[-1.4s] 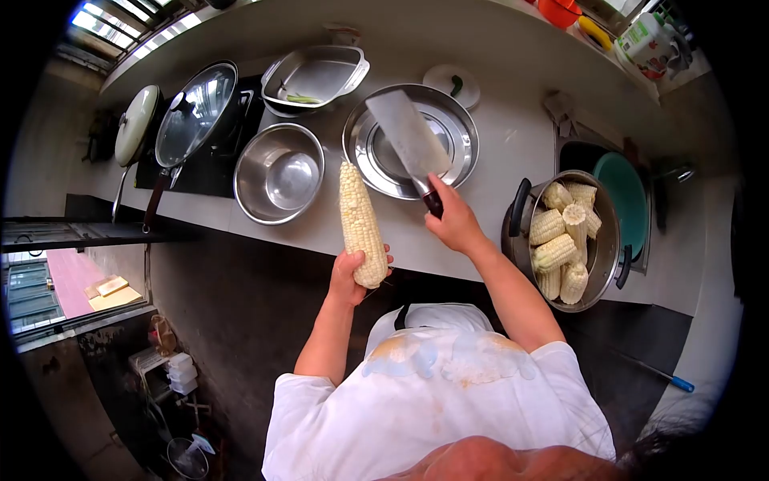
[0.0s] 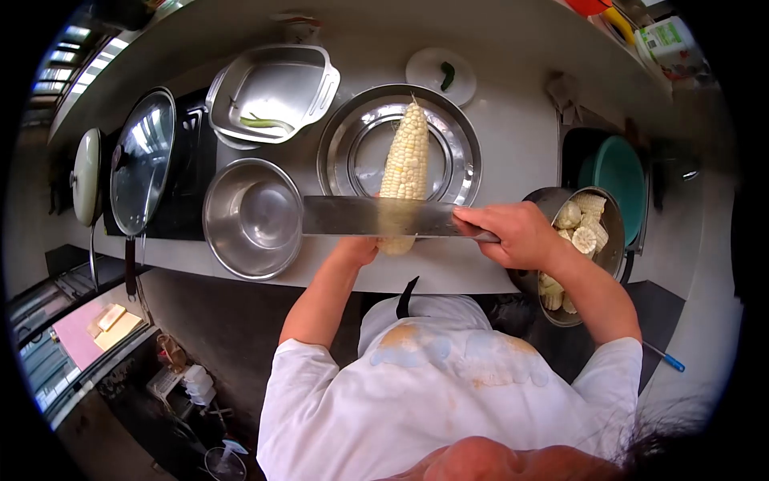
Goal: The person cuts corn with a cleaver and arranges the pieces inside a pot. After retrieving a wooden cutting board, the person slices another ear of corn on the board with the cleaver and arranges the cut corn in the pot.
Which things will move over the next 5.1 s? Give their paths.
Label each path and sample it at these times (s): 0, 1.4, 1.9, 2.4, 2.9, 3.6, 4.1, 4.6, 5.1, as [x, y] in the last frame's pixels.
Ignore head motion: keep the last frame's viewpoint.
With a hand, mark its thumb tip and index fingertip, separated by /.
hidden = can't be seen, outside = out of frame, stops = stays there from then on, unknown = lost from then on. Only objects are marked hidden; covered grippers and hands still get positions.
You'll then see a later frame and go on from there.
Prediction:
steel cleaver with dark handle: [390, 218] [292, 319] [187, 389] [160, 379] [134, 383] [83, 339] [61, 303] [55, 280] [45, 239]
white corn ear (thick base part): [404, 176] [289, 382] [194, 397] [162, 390] [138, 394] [84, 343] [61, 308] [54, 283] [45, 241]
left hand: [392, 210]/[401, 194] [325, 418]/[308, 359] [213, 417]/[201, 389] [166, 396]/[166, 385] [138, 395]/[141, 391] [83, 343]/[86, 341] [61, 309]/[63, 304] [54, 284]/[56, 282] [43, 243]/[46, 241]
right hand: [488, 239]/[462, 213] [384, 360]/[351, 343] [228, 386]/[203, 381] [140, 337]/[132, 332] [101, 333]/[99, 331] [68, 302]/[67, 300] [60, 266]/[59, 262] [42, 227]/[41, 223] [47, 178]/[43, 174]

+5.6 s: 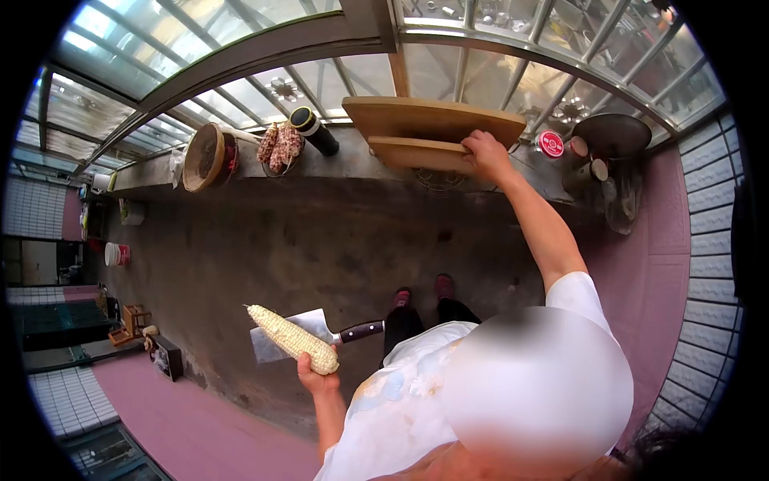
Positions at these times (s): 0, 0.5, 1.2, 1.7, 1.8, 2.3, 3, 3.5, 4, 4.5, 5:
steel cleaver with dark handle: [303, 333] [374, 274] [609, 448] [625, 465] [636, 461] [663, 443] [700, 383] [713, 360] [721, 344] [723, 337] [722, 331]
wooden cutting board: [423, 155] [557, 265] outside outside outside outside [677, 419] [705, 362] [709, 330] stops
white corn ear (thick base part): [294, 339] [366, 272] [588, 464] [612, 475] [625, 469] [654, 450] [695, 392] [709, 367] [719, 350] [721, 342] [720, 336]
left hand: [301, 357]/[302, 342] [363, 295]/[369, 273] [571, 477]/[584, 463] outside/[608, 475] [616, 478]/[621, 470] [650, 458]/[651, 450] [691, 402]/[692, 393] [707, 378]/[707, 367] unknown
right hand: [466, 156]/[464, 146] [573, 344]/[573, 326] outside outside outside outside [674, 431]/[674, 428] [704, 374]/[704, 372] [710, 339]/[709, 337] [721, 318]/[718, 317] [723, 307]/[720, 307]

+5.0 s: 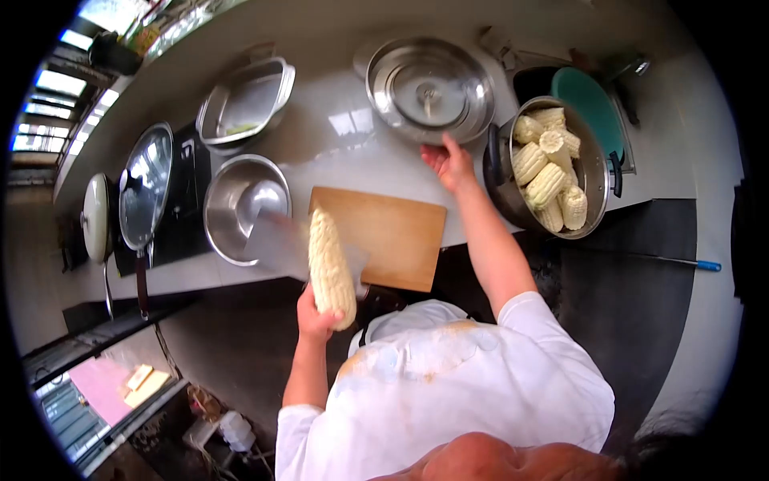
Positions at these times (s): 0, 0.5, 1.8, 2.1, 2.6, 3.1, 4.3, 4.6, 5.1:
steel cleaver with dark handle: [305, 250] [352, 209] [364, 242] [360, 237] [366, 245] [373, 247] [377, 245] [363, 238] [361, 238]
white corn ear (thick base part): [330, 269] [378, 229] [377, 233] stops
left hand: [342, 314]/[336, 274] [379, 266]/[386, 239] [373, 270]/[353, 252] [374, 267]/[354, 250] [374, 266]/[355, 253] [344, 235]/[339, 235] [349, 235]/[345, 236] [335, 226]/[333, 227] [329, 227]/[326, 227]
right hand: [445, 135]/[435, 139] [412, 269]/[402, 230] [416, 285]/[416, 267] [412, 279]/[413, 261] [417, 274]/[410, 262] [418, 274]/[411, 259] [420, 273]/[412, 257] [413, 270]/[405, 257] [414, 274]/[409, 263]

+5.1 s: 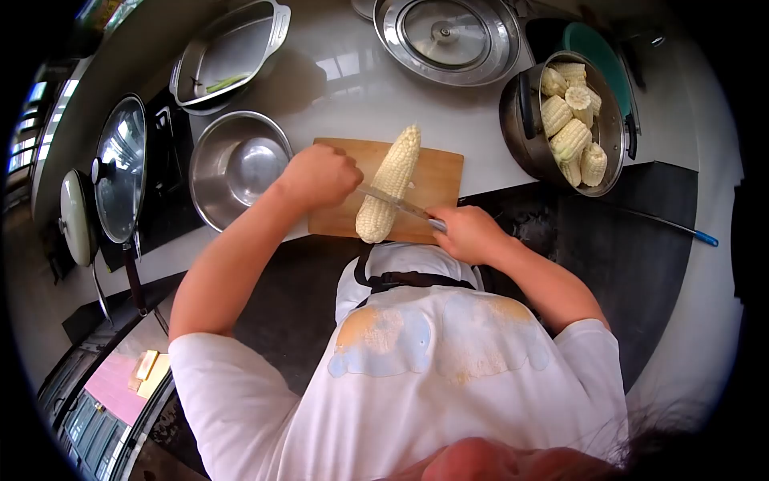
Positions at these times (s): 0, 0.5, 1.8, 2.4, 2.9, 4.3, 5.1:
steel cleaver with dark handle: [380, 195] [380, 186] [374, 180] [369, 181] [369, 180] [430, 160] [394, 156]
white corn ear (thick base part): [388, 185] [388, 185] [392, 177] [391, 176] [388, 175] [340, 215] [336, 241]
left hand: [341, 184]/[338, 185] [350, 174]/[346, 176] [392, 215]/[371, 202] [394, 213]/[371, 200] [394, 215]/[372, 202] [349, 255]/[330, 232] [334, 268]/[339, 243]
right hand: [442, 233]/[434, 220] [436, 221]/[425, 207] [440, 226]/[434, 213] [438, 227]/[437, 215] [438, 223]/[437, 211] [475, 205]/[470, 173] [418, 194]/[408, 187]

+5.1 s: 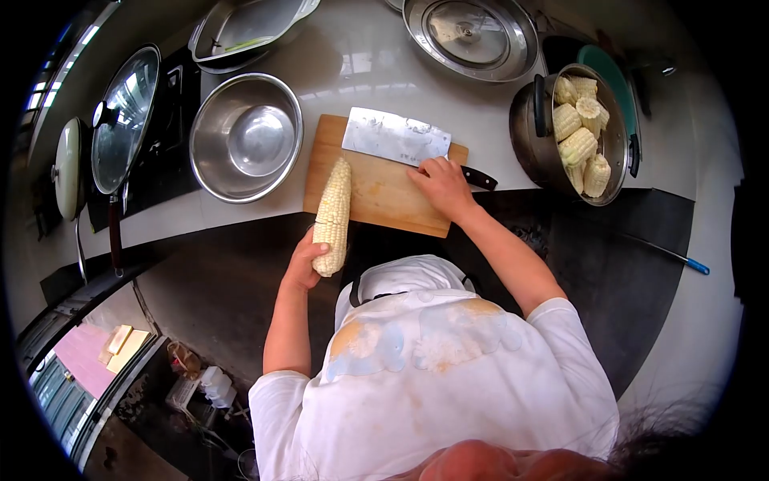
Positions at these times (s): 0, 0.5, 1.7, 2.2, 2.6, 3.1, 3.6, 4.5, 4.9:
white corn ear (thick base part): [333, 218] [330, 222] [600, 190] [596, 167] [594, 167] [627, 161] [627, 121] [603, 179] [611, 179]
tapered tip half of corn: hidden hidden [622, 153] [596, 134] [605, 131] [634, 141] [634, 141] [641, 136] [647, 137]
short thick corn piece: [596, 174] [596, 174] [596, 174] [596, 174] [596, 174] [596, 174] [605, 156] stops
cut white corn piece: [583, 88] [583, 88] [583, 88] [583, 88] [583, 88] [583, 88] [583, 88] [583, 88] [584, 108]
left hand: [327, 247]/[334, 224] [316, 251]/[338, 235] [611, 195]/[593, 158] [603, 167]/[591, 143] [601, 165]/[590, 148] [640, 173]/[615, 131] [636, 121]/[621, 98] [599, 197]/[610, 164] [604, 198]/[619, 172]
right hand: [423, 182]/[413, 174] [425, 188]/[424, 184] [617, 159]/[611, 143] [593, 151]/[595, 136] [602, 154]/[610, 134] [637, 172]/[642, 156] [609, 162]/[618, 143] [620, 148]/[618, 134] [598, 124]/[597, 102]

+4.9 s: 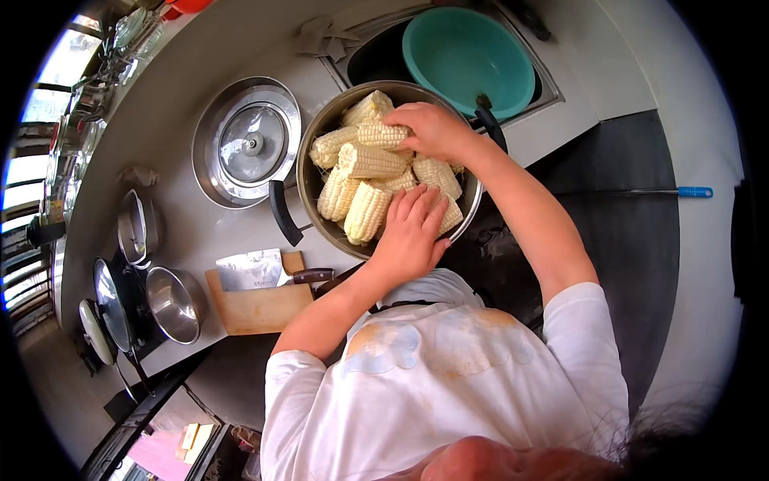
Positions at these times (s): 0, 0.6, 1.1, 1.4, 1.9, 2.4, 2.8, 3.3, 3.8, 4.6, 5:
white corn ear (thick base part): [437, 213] [414, 232] [358, 218] [356, 215] [345, 215] [330, 205] [306, 199] [321, 203] [316, 205] [302, 209] [306, 213]
short thick corn piece: [437, 176] [429, 170] [434, 193] [433, 194] [428, 182] stops
cut white corn piece: [383, 135] [386, 134] [386, 134] [386, 134] [382, 135] [414, 140] [401, 215] [408, 218] [430, 167] hidden hidden
narrow white corn piece: [373, 161] [373, 161] [373, 161] [373, 161] [373, 161] [373, 161] [373, 161] [373, 161] [373, 161] [363, 154] [380, 142]
left hand: [441, 239]/[445, 197] [413, 258]/[397, 211] [341, 231]/[338, 196] [342, 227]/[337, 191] [331, 228]/[325, 194] [308, 216]/[316, 184] [278, 216]/[300, 177] [300, 218]/[314, 184] [296, 216]/[310, 186] [284, 221]/[294, 191] [290, 227]/[298, 197]
right hand: [403, 145]/[384, 121] [429, 189]/[423, 149] [429, 205]/[433, 163] [423, 184]/[433, 169] [399, 140]/[389, 105] [422, 156]/[424, 123] [417, 234]/[408, 193] [424, 225]/[416, 192] [426, 186]/[436, 142] [369, 165]/[358, 127] [394, 144]/[373, 126]

